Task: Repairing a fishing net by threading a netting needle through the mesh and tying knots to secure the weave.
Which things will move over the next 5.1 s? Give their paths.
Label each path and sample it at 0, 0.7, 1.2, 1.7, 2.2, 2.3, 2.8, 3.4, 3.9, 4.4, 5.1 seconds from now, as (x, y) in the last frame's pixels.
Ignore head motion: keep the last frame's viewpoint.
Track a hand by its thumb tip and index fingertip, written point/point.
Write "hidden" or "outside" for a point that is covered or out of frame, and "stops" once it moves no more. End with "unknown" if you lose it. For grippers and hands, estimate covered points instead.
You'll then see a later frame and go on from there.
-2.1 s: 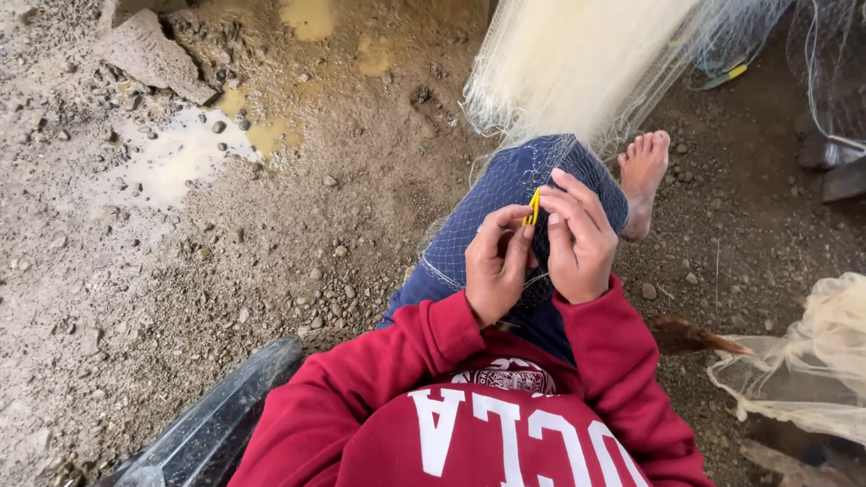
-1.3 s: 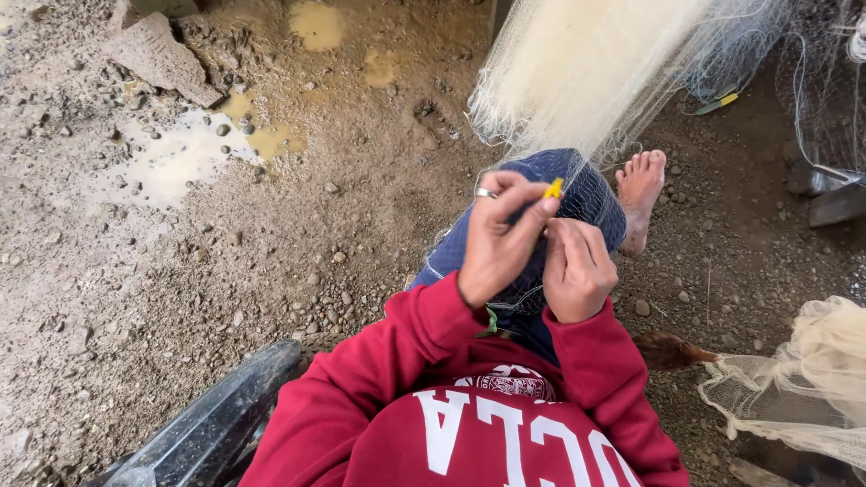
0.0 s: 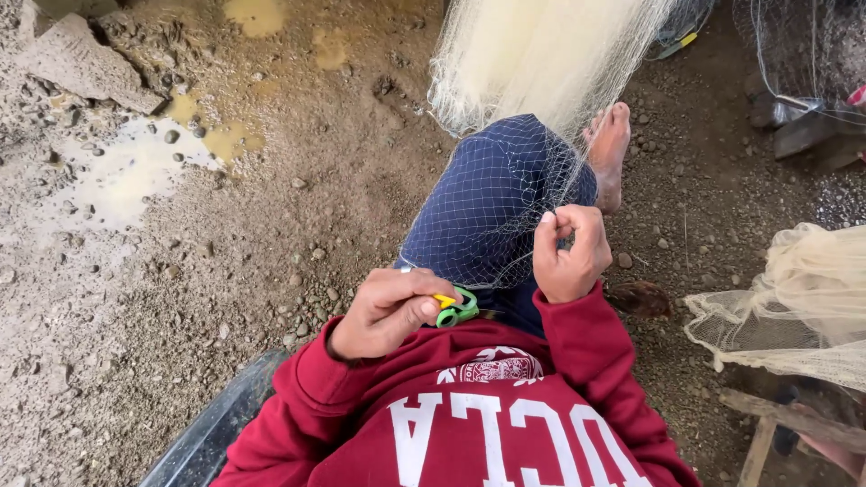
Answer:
yellow netting needle: (440, 300) (436, 298) (432, 298) (413, 276) (422, 288) (423, 291) (461, 278) (478, 253) (496, 168) (462, 169) (428, 187)
white fishing net: (534, 122) (537, 119) (540, 121) (542, 119) (536, 119) (534, 118) (527, 121) (528, 126) (573, 131) (580, 138) (555, 150)
left hand: (435, 301)/(459, 300) (429, 300)/(449, 297) (428, 300)/(448, 297) (406, 275)/(427, 273) (416, 286)/(436, 286) (417, 288)/(437, 288) (452, 276)/(469, 274) (467, 260)/(490, 247) (491, 183)/(500, 159) (480, 170)/(471, 171) (450, 188)/(447, 194)
right hand: (555, 208)/(556, 214) (553, 207)/(561, 206) (542, 211)/(539, 207) (541, 215)/(549, 227) (556, 191)/(565, 192) (556, 160)/(584, 139) (471, 310)/(465, 299) (578, 174)/(585, 187) (656, 245)/(663, 253) (614, 258)/(623, 260) (586, 246)/(610, 216)

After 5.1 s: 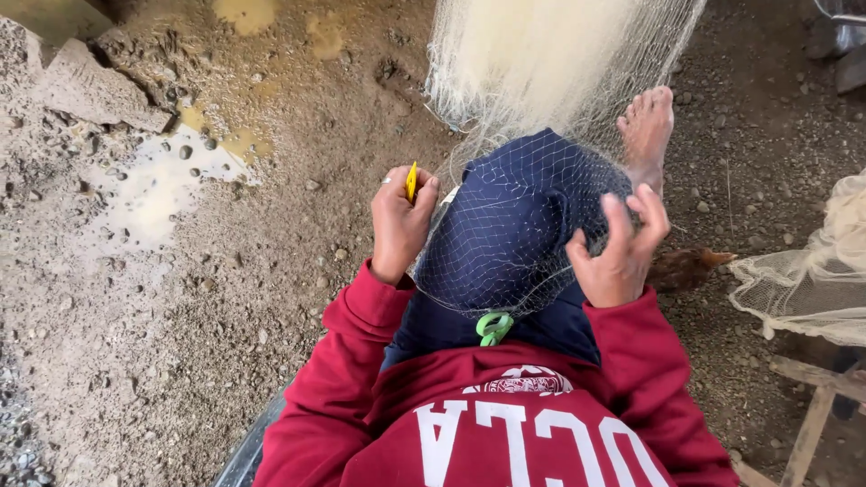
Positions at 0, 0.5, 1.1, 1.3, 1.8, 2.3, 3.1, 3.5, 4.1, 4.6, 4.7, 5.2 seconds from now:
yellow netting needle: (411, 184) (412, 200) (518, 406) (594, 421) (641, 417) (615, 430) (474, 221) (523, 234) (665, 415) (483, 177) (482, 173) (487, 159)
white fishing net: (541, 129) (539, 136) (547, 124) (566, 109) (551, 97) (529, 92) (542, 94) (546, 95) (532, 92) (543, 86) (545, 85) (561, 87)
left hand: (434, 182)/(432, 188) (438, 196)/(433, 204) (534, 419)/(560, 385) (613, 464)/(648, 443) (659, 466)/(696, 438) (624, 459)/(657, 433) (486, 220)/(515, 202) (495, 248)/(523, 243) (693, 460)/(716, 452) (514, 199)/(514, 199) (509, 200)/(506, 200) (505, 180)/(501, 190)
right hand: (586, 226)/(604, 195) (547, 223)/(542, 227) (555, 225)/(551, 193) (571, 205)/(578, 167) (583, 205)/(589, 177) (549, 224)/(562, 217) (559, 214)/(537, 211) (572, 216)/(545, 213) (571, 229)/(562, 230) (562, 238)/(543, 236) (557, 239)/(540, 232) (544, 234)/(529, 225)

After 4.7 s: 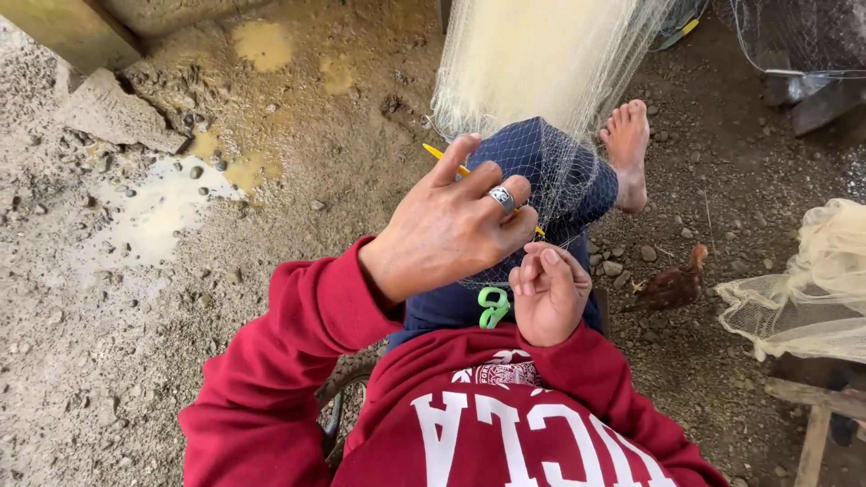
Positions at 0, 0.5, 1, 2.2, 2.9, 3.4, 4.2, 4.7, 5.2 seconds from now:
yellow netting needle: (483, 189) (487, 178) (531, 166) (596, 430) (595, 436) (477, 400) (508, 378) (470, 337) (475, 305)
white fishing net: (537, 119) (551, 121) (555, 115) (532, 125) (530, 120) (541, 115) (543, 115) stops
left hand: (508, 214)/(505, 213) (504, 197)/(500, 205) (541, 193)/(552, 198) (622, 482)/(653, 481) (581, 438)/(605, 430) (470, 396)/(479, 392) (497, 376)/(508, 373) (463, 333)/(479, 338) (468, 303)/(484, 305)
right hand: (550, 256)/(534, 250) (538, 252)/(524, 243) (573, 247)/(556, 242) (573, 238)/(536, 246) (595, 197)/(590, 196) (532, 204)/(526, 225) (592, 224)/(612, 229) (575, 224)/(606, 171) (585, 218)/(580, 213)

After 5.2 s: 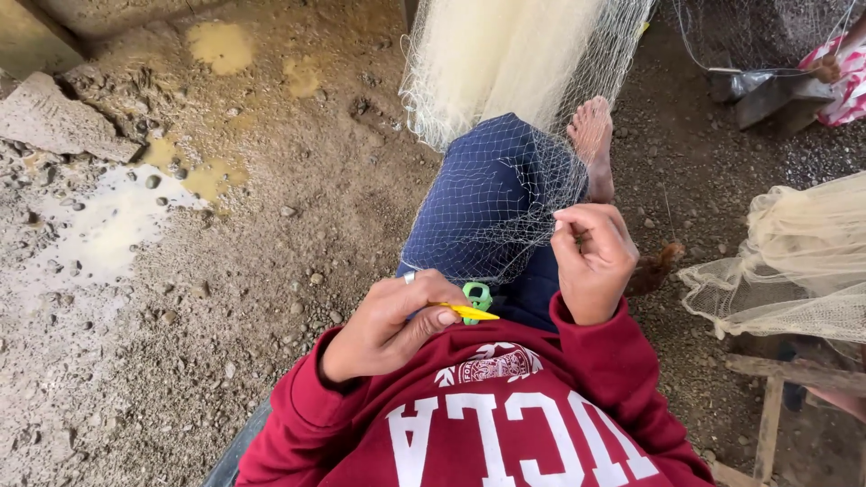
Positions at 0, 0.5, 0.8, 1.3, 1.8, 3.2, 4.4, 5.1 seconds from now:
yellow netting needle: (460, 311) (510, 358) (567, 385) (601, 414) (584, 412) (411, 237) (425, 221) (454, 201)
white fishing net: (522, 119) (524, 122) (520, 125) (514, 123) (513, 123) (500, 129) (515, 129) (513, 126)
left hand: (453, 310)/(469, 310) (502, 360)/(511, 353) (551, 384)/(569, 377) (583, 410)/(604, 405) (564, 411)/(584, 405) (450, 240)/(457, 221) (452, 180)/(455, 176) (455, 208)/(459, 184)
right hand: (561, 219)/(556, 215) (552, 217)/(557, 196) (534, 222)/(558, 186) (538, 239)/(541, 209) (566, 238)/(569, 228) (520, 256)/(501, 256) (507, 244)/(488, 250) (497, 229)/(486, 221)

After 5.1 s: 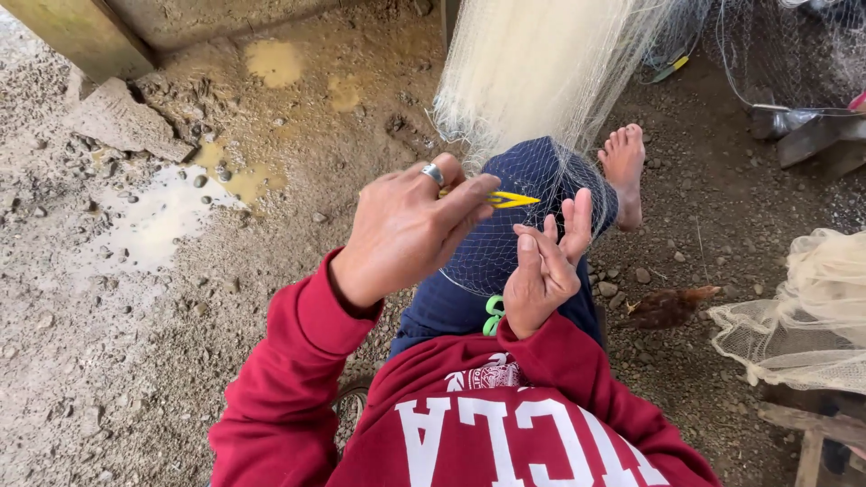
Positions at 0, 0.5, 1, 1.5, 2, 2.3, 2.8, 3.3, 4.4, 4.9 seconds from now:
yellow netting needle: (487, 198) (494, 169) (547, 221) (613, 416) (616, 438) (628, 438) (511, 253) (512, 206) (550, 386) (593, 439)
left hand: (488, 203)/(492, 183) (491, 188)/(491, 194) (559, 237)/(582, 231) (637, 429)/(630, 428) (626, 445)/(640, 448) (631, 437)/(642, 438) (546, 262)/(548, 259) (553, 227)/(551, 226) (588, 395)/(581, 357) (609, 450)/(615, 439)
right hand: (524, 233)/(514, 224) (518, 241)/(515, 235) (536, 248)/(534, 234) (541, 248)/(531, 245) (542, 250)/(536, 249) (543, 249)/(537, 244) (559, 236)/(546, 245) (554, 235)/(545, 246) (535, 245)/(533, 247) (527, 258)/(524, 257)

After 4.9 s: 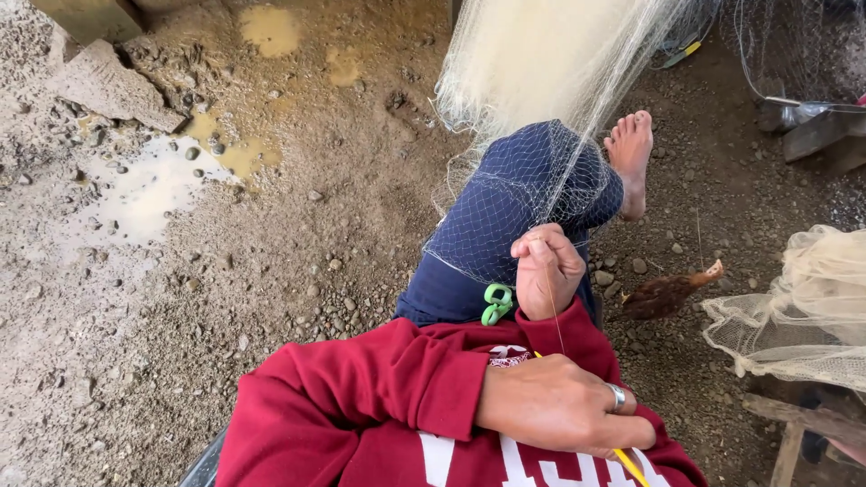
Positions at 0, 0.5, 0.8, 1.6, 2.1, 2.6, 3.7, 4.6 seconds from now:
yellow netting needle: (598, 429) (635, 408) (515, 199) (512, 197) (569, 243) (558, 406) (536, 436) (517, 238)
left hand: (614, 440)/(621, 430) (642, 424)/(695, 431) (531, 211)/(568, 178) (527, 189)/(542, 205) (586, 257)/(600, 240) (563, 407)/(563, 397) (538, 443)/(544, 436) (499, 244)/(522, 233)
right hand: (535, 245)/(532, 244) (549, 246)/(542, 249) (569, 242)/(555, 252) (565, 244)/(555, 247) (562, 246)/(551, 257) (551, 249)/(545, 251) (549, 247)/(543, 239) (579, 237)/(564, 247)

